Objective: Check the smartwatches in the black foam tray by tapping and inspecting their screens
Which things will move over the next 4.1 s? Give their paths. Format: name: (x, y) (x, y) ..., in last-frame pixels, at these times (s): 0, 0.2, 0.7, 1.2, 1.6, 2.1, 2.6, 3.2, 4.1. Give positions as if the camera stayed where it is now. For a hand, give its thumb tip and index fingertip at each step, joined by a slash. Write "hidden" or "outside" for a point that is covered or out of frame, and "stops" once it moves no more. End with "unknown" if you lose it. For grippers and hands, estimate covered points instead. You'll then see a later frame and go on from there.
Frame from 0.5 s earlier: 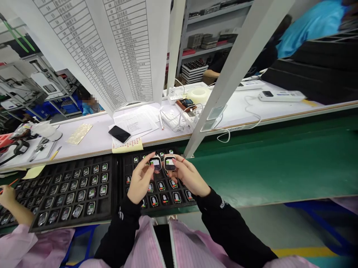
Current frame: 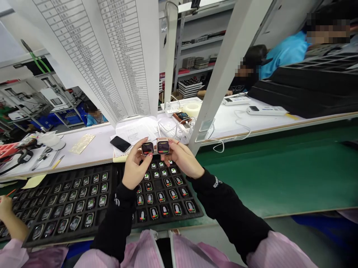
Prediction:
square smartwatch with pale case: (148, 148) (146, 147) (147, 148) (150, 151) (152, 155) (151, 157) (146, 158) (129, 180) (140, 177)
square smartwatch with pale case: (163, 147) (162, 146) (163, 147) (167, 150) (169, 153) (167, 155) (163, 155) (161, 181) (174, 170)
left hand: (154, 154)/(148, 139) (153, 154)/(146, 138) (154, 154)/(146, 138) (157, 157)/(149, 140) (156, 157)/(152, 145) (157, 161)/(151, 147) (153, 159)/(147, 149) (132, 180)/(130, 175) (138, 177)/(138, 174)
right hand: (167, 141)/(158, 140) (167, 140)/(157, 138) (168, 142)/(156, 139) (167, 160)/(160, 141) (168, 156)/(160, 144) (166, 156)/(157, 145) (162, 162)/(156, 149) (160, 186)/(159, 176) (177, 169)/(177, 170)

